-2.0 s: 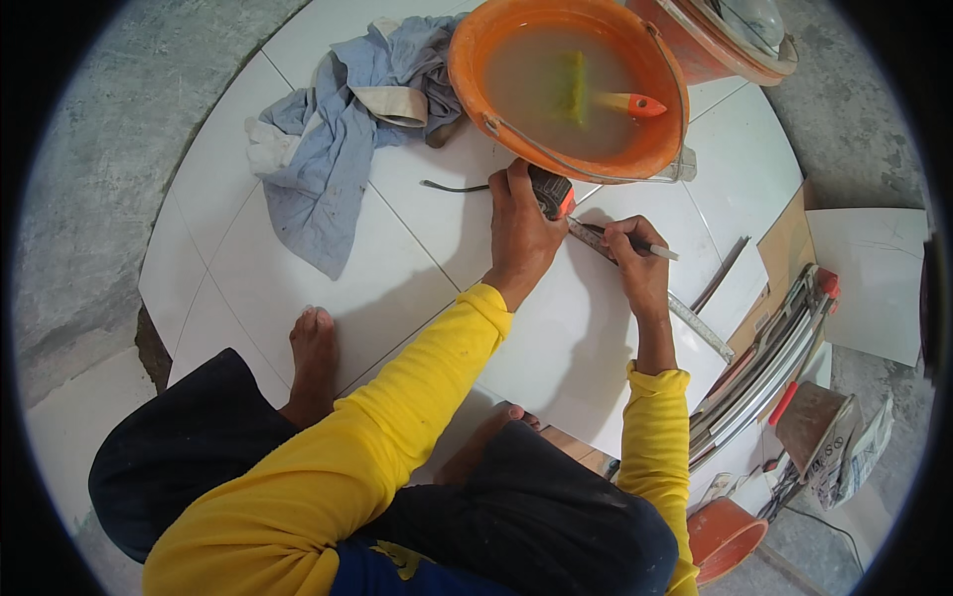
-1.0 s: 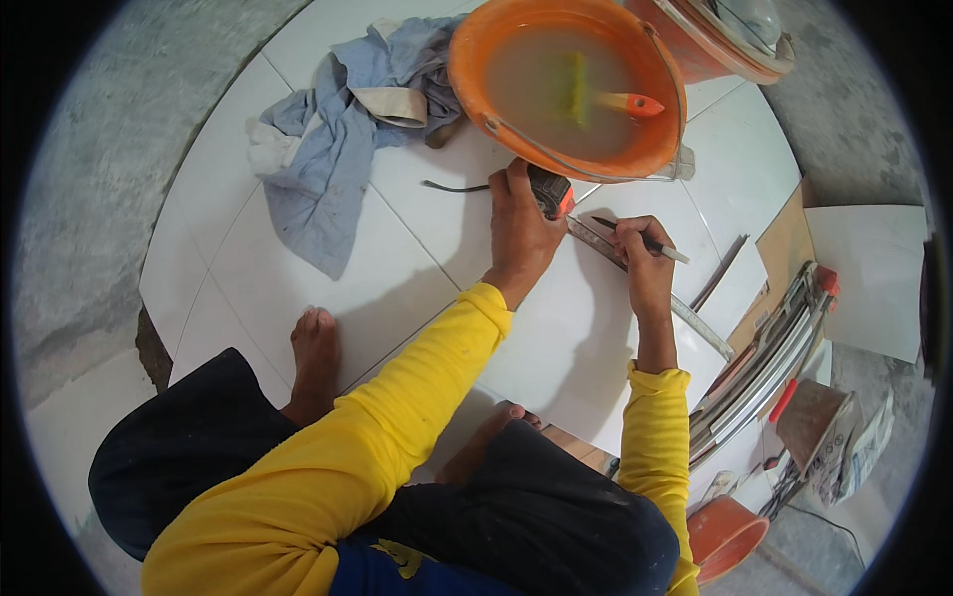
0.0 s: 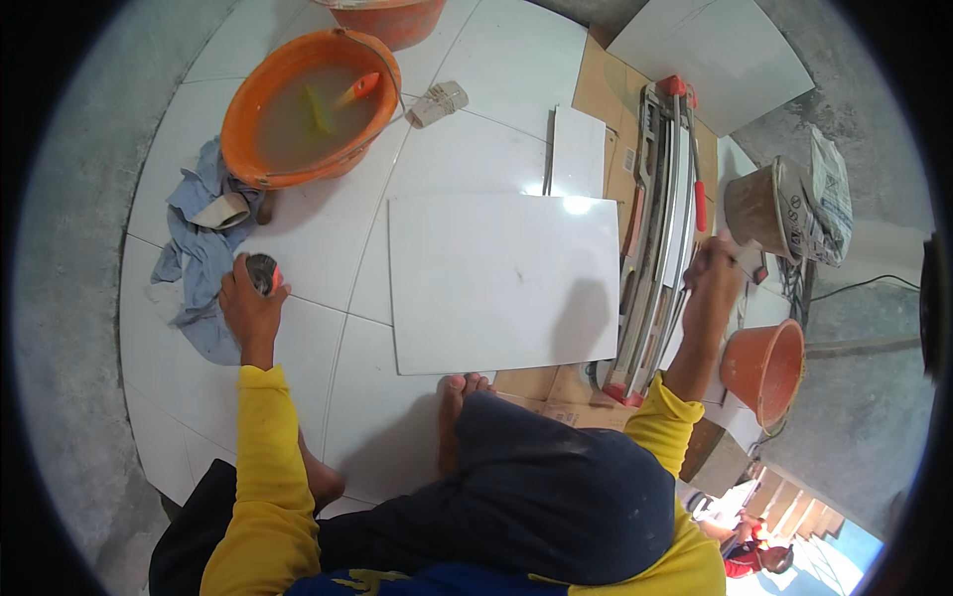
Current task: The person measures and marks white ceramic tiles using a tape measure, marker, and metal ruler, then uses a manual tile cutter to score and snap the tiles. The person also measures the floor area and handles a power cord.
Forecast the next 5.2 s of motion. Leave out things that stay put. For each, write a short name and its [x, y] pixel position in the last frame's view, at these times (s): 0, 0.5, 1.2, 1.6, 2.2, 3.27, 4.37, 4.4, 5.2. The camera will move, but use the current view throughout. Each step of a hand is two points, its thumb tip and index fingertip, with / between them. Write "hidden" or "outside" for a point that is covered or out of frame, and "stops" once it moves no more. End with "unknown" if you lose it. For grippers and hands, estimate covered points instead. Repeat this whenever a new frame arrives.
black and orange tape measure: [262, 274] [246, 286] stops
black and white marker: [697, 262] [502, 190] [540, 160] [747, 271] [556, 349] [669, 352] [749, 268] [749, 267] [738, 268]
large white ceramic tile: [506, 283] [495, 278] [493, 254] [592, 193] [468, 236] [464, 268] [461, 283] stops
left hand: [285, 287]/[246, 254] [490, 383]/[505, 382] [487, 350]/[488, 347] [508, 106]/[507, 120] [490, 119]/[454, 140] [501, 171]/[463, 180] [438, 239]/[444, 207] [441, 237]/[448, 207] [448, 233]/[461, 211]
right hand: [718, 233]/[697, 249] [501, 199]/[512, 184] [538, 176]/[564, 176] [721, 257]/[707, 272] [542, 362]/[536, 373] [660, 350]/[643, 352] [744, 270]/[746, 271] [744, 270]/[746, 272] [738, 272]/[744, 264]

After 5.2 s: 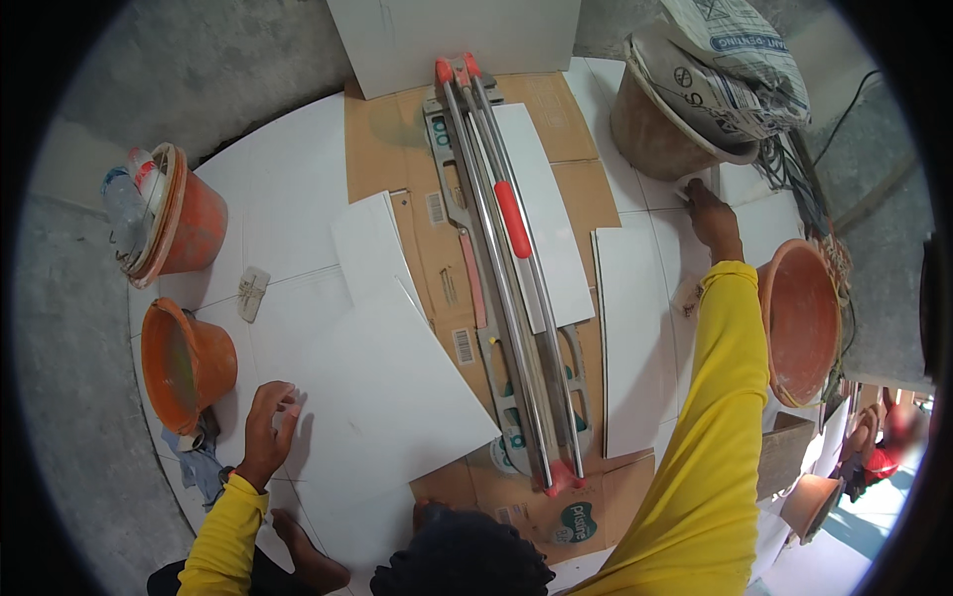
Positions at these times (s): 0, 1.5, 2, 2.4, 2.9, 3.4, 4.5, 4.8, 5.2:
black and white marker: [685, 197] [440, 478] [504, 451] stops
metal try square with red handle: [692, 185] [427, 404] [451, 408] [442, 399] [444, 394] [454, 401] stops
left hand: [295, 411]/[292, 390] [432, 371]/[394, 314] [442, 368]/[404, 310] stops
right hand: [689, 202]/[690, 187] [447, 483]/[450, 454] [476, 444]/[481, 445] stops

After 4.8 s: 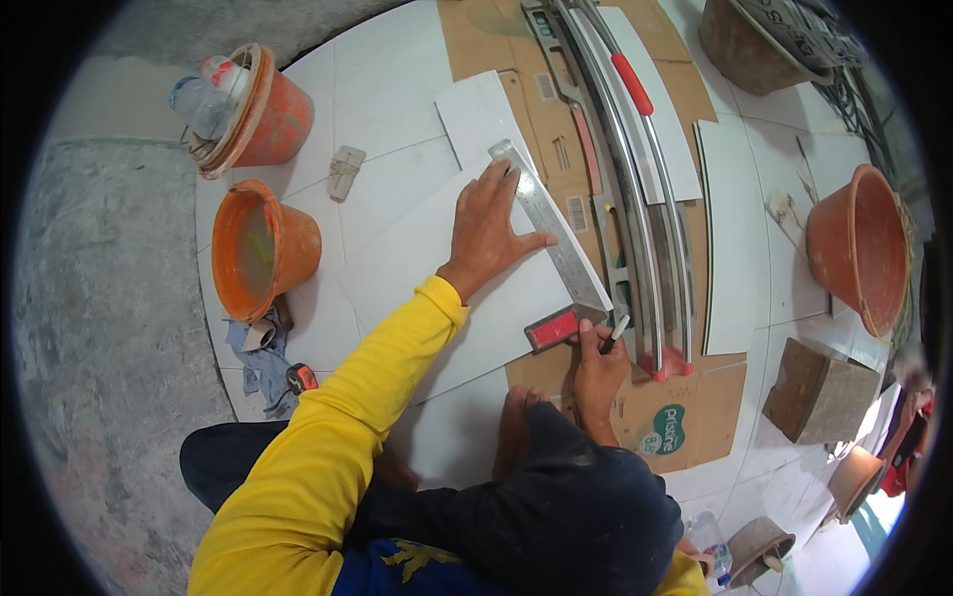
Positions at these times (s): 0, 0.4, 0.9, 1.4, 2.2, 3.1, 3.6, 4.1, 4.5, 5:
black and white marker: [614, 335] [611, 336] [668, 336] [554, 161] [554, 165] [640, 318] [645, 354] [602, 344] [623, 399] [628, 408]
large white ceramic tile: [478, 304] [478, 304] [478, 304] [478, 304] [478, 304] [478, 304] [478, 304] [474, 284] [476, 285] [410, 193]
metal try square with red handle: [564, 256] [566, 260] [566, 255] [564, 253] [567, 251] [569, 254] [558, 252] [570, 263] [581, 303] [565, 343]
right hand: [586, 324]/[586, 332] [585, 322]/[584, 329] [635, 300]/[626, 302] [543, 153]/[538, 146] [542, 161]/[541, 157] [630, 313]/[623, 308] [622, 341]/[619, 350] [585, 330]/[581, 339] [617, 378]/[616, 381] [623, 393]/[618, 393]

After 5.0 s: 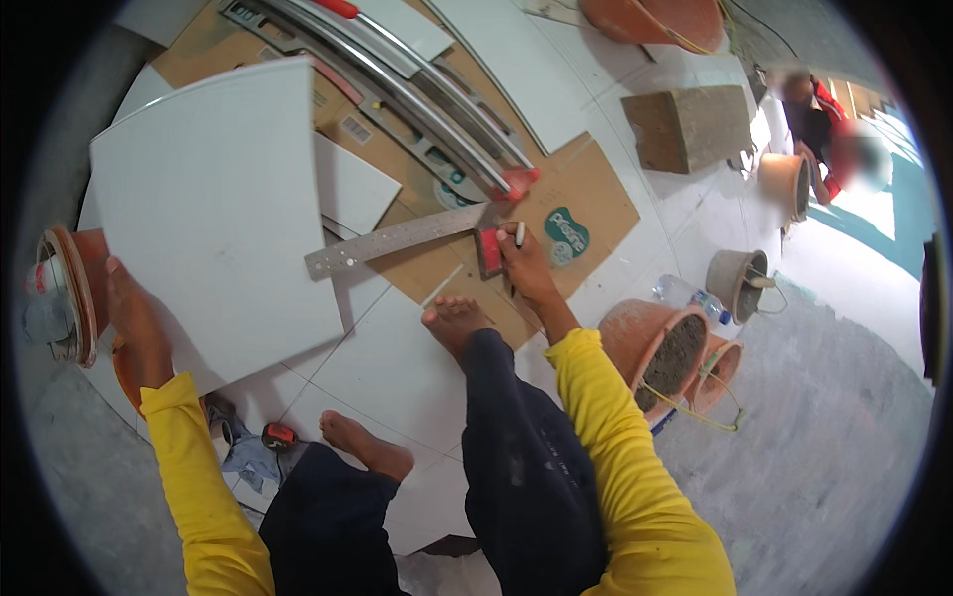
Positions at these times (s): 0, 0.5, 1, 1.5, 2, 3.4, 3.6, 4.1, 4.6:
black and white marker: [518, 241] [590, 331] [803, 447] [841, 384] [857, 270] [841, 233] [843, 232] [846, 225] [845, 218]
large white ceramic tile: [220, 223] [236, 184] [790, 255] [843, 271] [864, 230] [843, 204] [844, 202] [847, 196] [845, 187]
metal try square with red handle: [424, 231] [445, 221] stops
left hand: [114, 253]/[124, 251] [64, 264]/[87, 229] [680, 151]/[639, 170] [805, 173]/[782, 187] [823, 276]/[747, 212] [844, 242]/[800, 183] unknown
right hand: [503, 232]/[501, 235] [573, 327]/[559, 310] [817, 446]/[787, 434] [845, 348]/[840, 344] [866, 264]/[862, 265] [844, 231]/[842, 231] [846, 230]/[844, 230] [850, 223]/[848, 224] [849, 214]/[847, 216]

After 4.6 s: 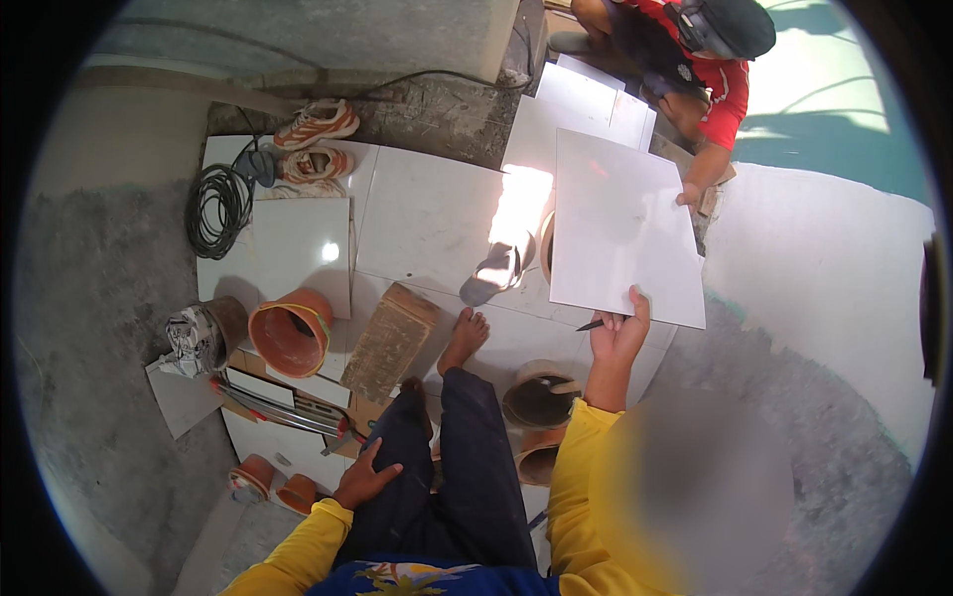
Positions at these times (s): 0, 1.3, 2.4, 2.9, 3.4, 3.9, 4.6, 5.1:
black and white marker: [594, 325] [381, 424] hidden hidden hidden hidden hidden hidden
large white ceramic tile: [625, 228] [673, 151] stops
black power cord: [424, 72] [424, 72] [424, 72] [424, 72] [424, 72] [478, 95] [449, 77] [458, 43]
left hand: [400, 470]/[376, 440] [385, 433]/[379, 423] [368, 450]/[372, 439] [384, 392]/[361, 336] [373, 173]/[368, 166] [482, 113]/[472, 96] [397, 81]/[402, 81] [391, 15]/[407, 58]
right hand: [636, 286]/[631, 293] [367, 428]/[365, 414] [489, 496]/[488, 474] [483, 432]/[492, 423] [352, 320]/[363, 306] [403, 291]/[405, 281] [510, 54]/[492, 55] [465, 19]/[448, 16]

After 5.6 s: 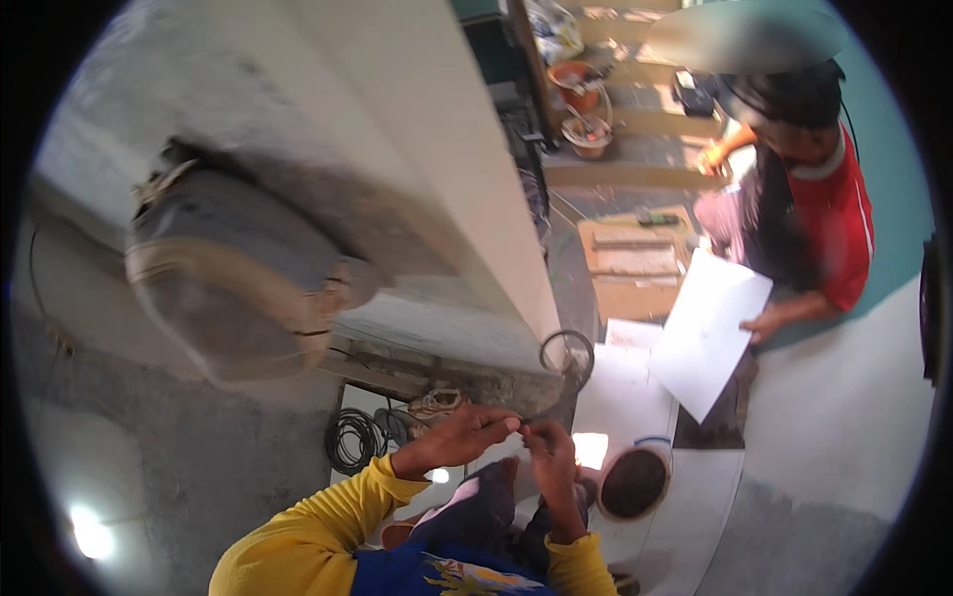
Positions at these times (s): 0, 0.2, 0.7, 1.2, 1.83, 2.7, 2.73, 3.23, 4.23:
black power cord: [539, 416] [515, 402] [486, 362] [321, 40] [397, 88] [318, 289] stops
left hand: [525, 425]/[530, 427] [491, 445]/[498, 422] [328, 471]/[342, 455] [152, 239]/[150, 226] [236, 244]/[223, 231] [434, 547]/[432, 541] [433, 546]/[432, 540] [442, 552]/[443, 544] [494, 426]/[496, 423]
right hand: [532, 437]/[541, 434] [536, 412]/[591, 378] [525, 391]/[593, 357] outside [431, 172]/[380, 130] [522, 594]/[533, 586] outside/[532, 589] [507, 576]/[502, 576] [518, 407]/[519, 404]

